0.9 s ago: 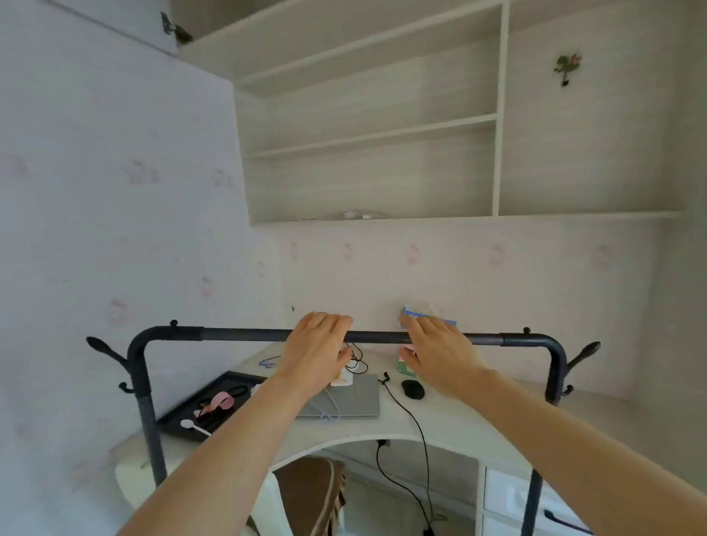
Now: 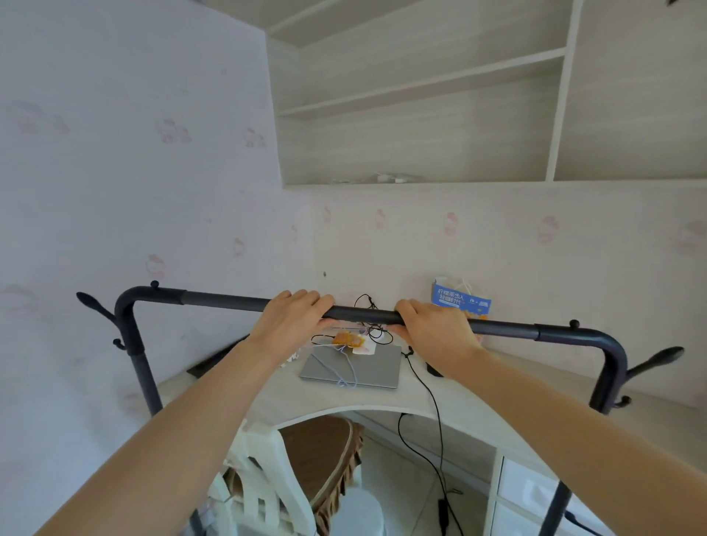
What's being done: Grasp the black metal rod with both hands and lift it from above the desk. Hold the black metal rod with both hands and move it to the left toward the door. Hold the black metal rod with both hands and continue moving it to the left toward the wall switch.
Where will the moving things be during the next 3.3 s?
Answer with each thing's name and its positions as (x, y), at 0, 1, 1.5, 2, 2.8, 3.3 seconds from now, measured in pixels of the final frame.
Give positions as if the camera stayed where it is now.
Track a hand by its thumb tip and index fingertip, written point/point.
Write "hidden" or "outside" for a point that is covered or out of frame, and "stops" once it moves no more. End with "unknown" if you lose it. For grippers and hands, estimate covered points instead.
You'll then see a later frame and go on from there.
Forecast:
black metal clothes rack: (365, 315) (294, 341) outside hidden hidden hidden
left hand: (337, 316)/(317, 311) (239, 349)/(204, 332) outside unknown
right hand: (396, 331)/(416, 321) (340, 339)/(363, 324) (40, 417)/(117, 378) unknown

